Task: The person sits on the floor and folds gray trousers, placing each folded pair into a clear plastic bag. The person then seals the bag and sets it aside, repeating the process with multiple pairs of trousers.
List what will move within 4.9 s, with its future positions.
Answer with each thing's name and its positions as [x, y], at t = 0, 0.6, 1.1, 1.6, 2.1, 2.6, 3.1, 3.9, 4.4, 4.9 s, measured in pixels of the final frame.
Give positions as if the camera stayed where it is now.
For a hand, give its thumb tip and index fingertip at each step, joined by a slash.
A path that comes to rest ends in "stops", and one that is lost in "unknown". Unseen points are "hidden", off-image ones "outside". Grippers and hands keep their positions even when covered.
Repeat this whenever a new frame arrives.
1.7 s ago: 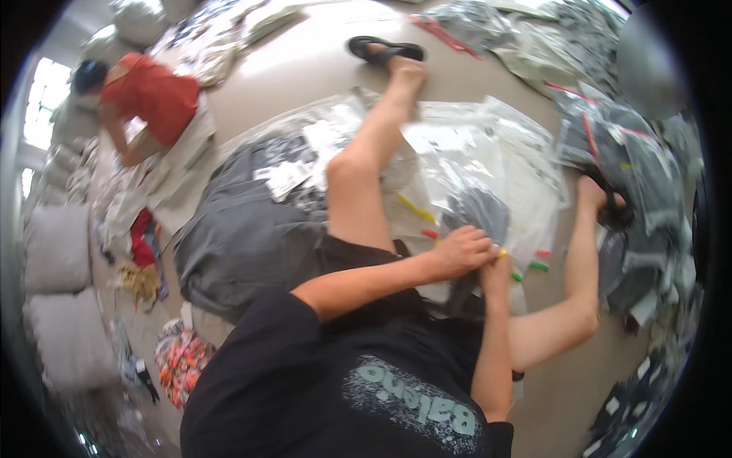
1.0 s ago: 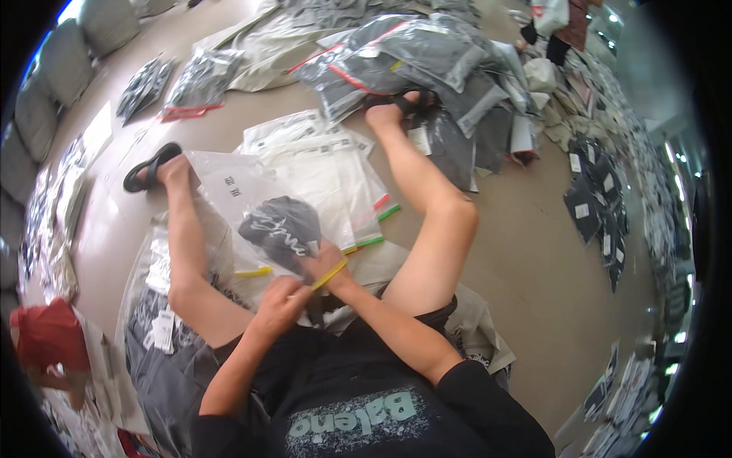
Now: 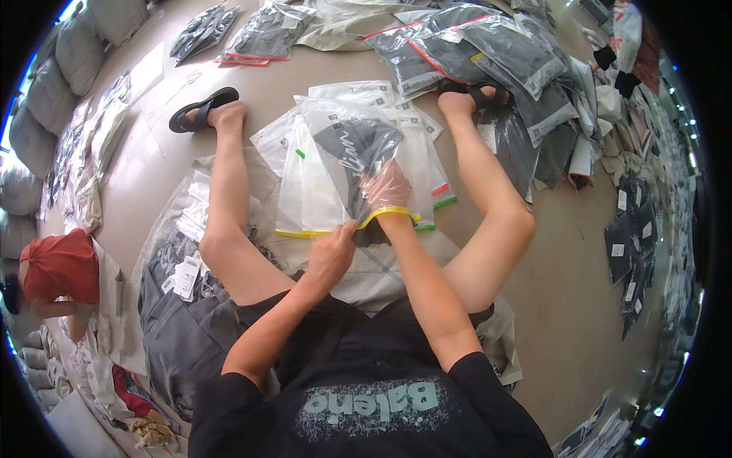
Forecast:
gray garment with tag: [360, 163] [341, 161] [340, 167] [340, 162] [351, 165] [356, 166] [353, 167] [422, 137] [539, 88] [539, 88]
clear bag with yellow zipper: [352, 160] [336, 156] [341, 166] [357, 160] [364, 164] [360, 169] [355, 170] [417, 144] [539, 90] [539, 90]
gray garment with patterned cuffs: [183, 338] [183, 338] [183, 338] [183, 338] [183, 338] [183, 338] [183, 338] [183, 338] [206, 359] [165, 361]
left hand: [348, 237]/[353, 222] [333, 230]/[324, 226] [322, 245]/[315, 248] [394, 212]/[392, 207] [389, 210]/[390, 207] [352, 232]/[351, 233] [330, 177]/[320, 186] [289, 264]/[290, 257] [187, 353]/[172, 352] [67, 331]/[69, 326]
right hand: [359, 173]/[385, 161] [346, 209]/[348, 182] [376, 234]/[381, 225] [398, 207]/[404, 215] [394, 198]/[405, 210] [414, 197]/[425, 203] [398, 197]/[390, 191] [448, 91]/[455, 85] [413, 148]/[402, 145] [258, 384]/[221, 328]

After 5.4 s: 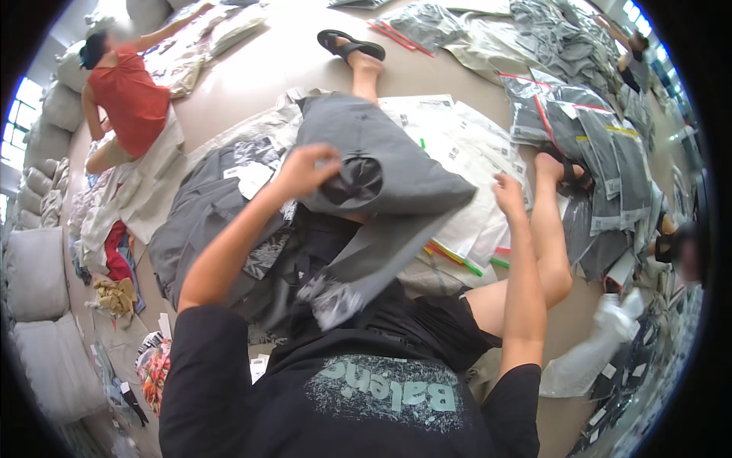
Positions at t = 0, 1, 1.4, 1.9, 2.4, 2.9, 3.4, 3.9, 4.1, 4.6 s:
gray garment with patterned cuffs: [377, 177] [374, 159] [371, 162] [379, 168] [370, 169] [381, 173] [366, 160] [366, 157] [364, 151] [366, 149]
left hand: [335, 165]/[334, 156] [338, 191]/[336, 183] [331, 201]/[328, 192] [396, 243]/[395, 231] [386, 235]/[383, 233] [309, 245]/[306, 243] [269, 262]/[270, 253] [351, 221]/[353, 203] [332, 207]/[327, 192] [294, 159]/[286, 151]
right hand: [489, 183]/[491, 176] [395, 201]/[398, 191] [378, 194]/[382, 192] [502, 226]/[502, 226] [546, 384]/[550, 378] [487, 248]/[488, 246] [395, 206]/[389, 196] [389, 228]/[391, 218] [395, 212]/[399, 203] [430, 155]/[426, 146]

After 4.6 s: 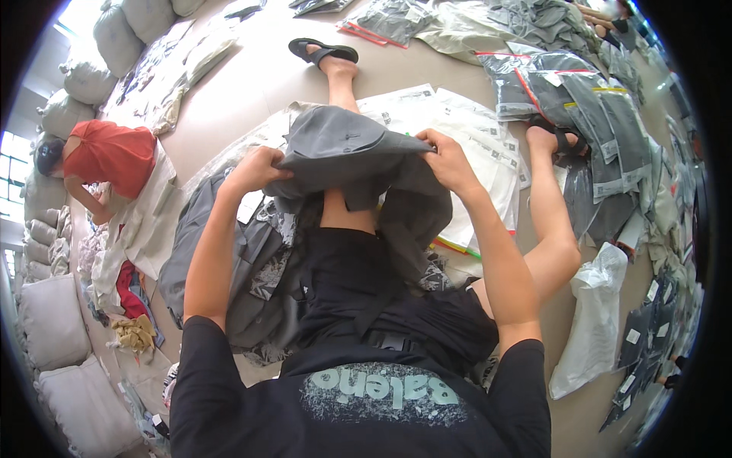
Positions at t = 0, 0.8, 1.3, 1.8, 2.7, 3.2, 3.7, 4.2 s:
gray garment with patterned cuffs: [355, 155] [465, 88] [480, 62] [511, 42] [521, 143] [441, 174] [441, 164] [442, 163]
left hand: [285, 175]/[277, 169] outside outside unknown
right hand: [421, 150]/[415, 141] [603, 94]/[592, 83] [606, 28]/[597, 39] unknown

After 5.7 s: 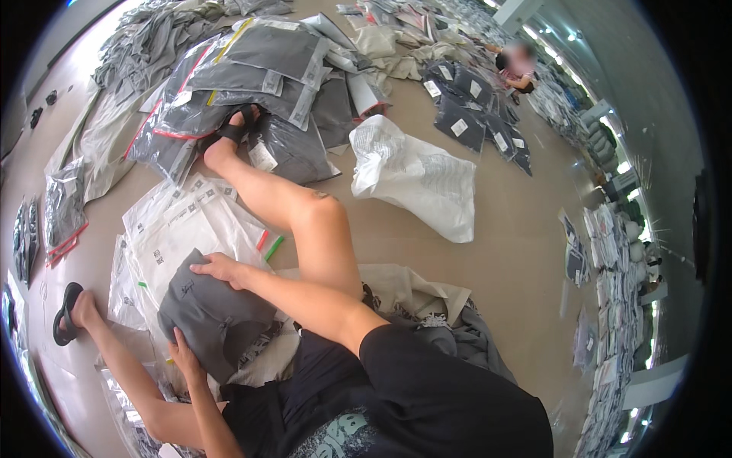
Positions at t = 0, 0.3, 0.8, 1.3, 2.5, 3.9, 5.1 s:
gray garment with patterned cuffs: [215, 315] [218, 314] [217, 314] [212, 303] [211, 305] [226, 310] [224, 268]
clear bag with yellow zipper: [200, 269] [200, 269] [200, 269] [200, 269] [200, 269] [200, 269] [180, 289]
left hand: [177, 329]/[181, 324] [188, 332]/[179, 338] [211, 341]/[211, 337] [188, 341]/[191, 344] [206, 364]/[203, 365] [208, 329]/[203, 328] [214, 334]/[212, 325]
right hand: [192, 261]/[194, 273] [203, 271]/[201, 239] [206, 324]/[193, 283] [227, 304]/[222, 298] [230, 316]/[217, 310] [240, 301]/[243, 281] [224, 271]/[227, 265]

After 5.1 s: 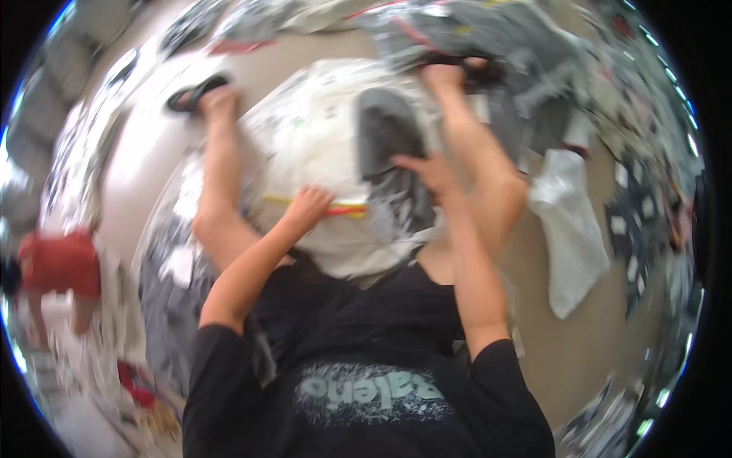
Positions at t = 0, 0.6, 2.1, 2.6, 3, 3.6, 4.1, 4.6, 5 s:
gray garment with patterned cuffs: [392, 160] [364, 217] [375, 233] [375, 230] [366, 230] [341, 251] [308, 278] [317, 277] [318, 270]
clear bag with yellow zipper: [320, 151] [343, 160] [352, 181] [361, 182] [340, 186] [388, 193] [365, 203] [363, 200] [324, 186]
left hand: [321, 206]/[327, 198] [298, 207]/[302, 201] [301, 222]/[311, 209] [297, 223]/[296, 220] [293, 221]/[297, 222] [318, 226]/[322, 214] [298, 203]/[299, 190] [292, 188]/[295, 176] [279, 184]/[283, 172]
right hand: [394, 162]/[394, 160] [358, 224]/[342, 209] [363, 239]/[356, 226] [361, 238]/[358, 232] [353, 235]/[353, 232] [375, 273]/[363, 246] [340, 284]/[319, 262] [346, 284]/[329, 261] [350, 283]/[339, 261]

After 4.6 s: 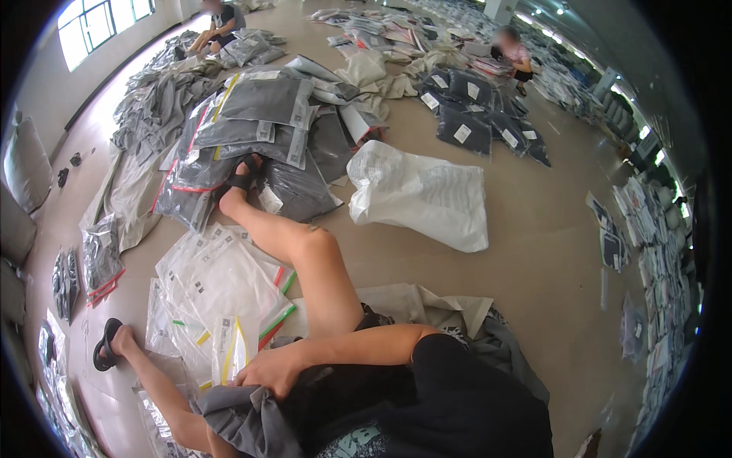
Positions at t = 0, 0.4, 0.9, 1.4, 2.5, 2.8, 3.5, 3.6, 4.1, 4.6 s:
gray garment with patterned cuffs: [252, 414] [249, 409] [251, 375] [246, 362] [217, 338] [207, 317] [209, 323] [208, 319] [215, 320] [217, 321]
clear bag with yellow zipper: [231, 347] [215, 353] [205, 341] [198, 350] [197, 323] [201, 322] [212, 321] [211, 319] [215, 322] [222, 323]
left hand: [203, 368]/[199, 358] [193, 372]/[190, 362] [192, 378]/[188, 367] [237, 360]/[235, 346] [226, 379]/[216, 373] [253, 385]/[242, 375] [255, 356]/[247, 359] [256, 359]/[249, 363] [252, 366]/[249, 371] [270, 371]/[268, 377]
right hand: [274, 405]/[250, 399] [276, 402]/[259, 394] [257, 373]/[251, 364] [249, 362]/[250, 352] [220, 338]/[228, 316] [227, 332]/[230, 311] [222, 314]/[217, 282] [233, 318]/[219, 293] [225, 357]/[207, 345] [244, 343]/[223, 318]

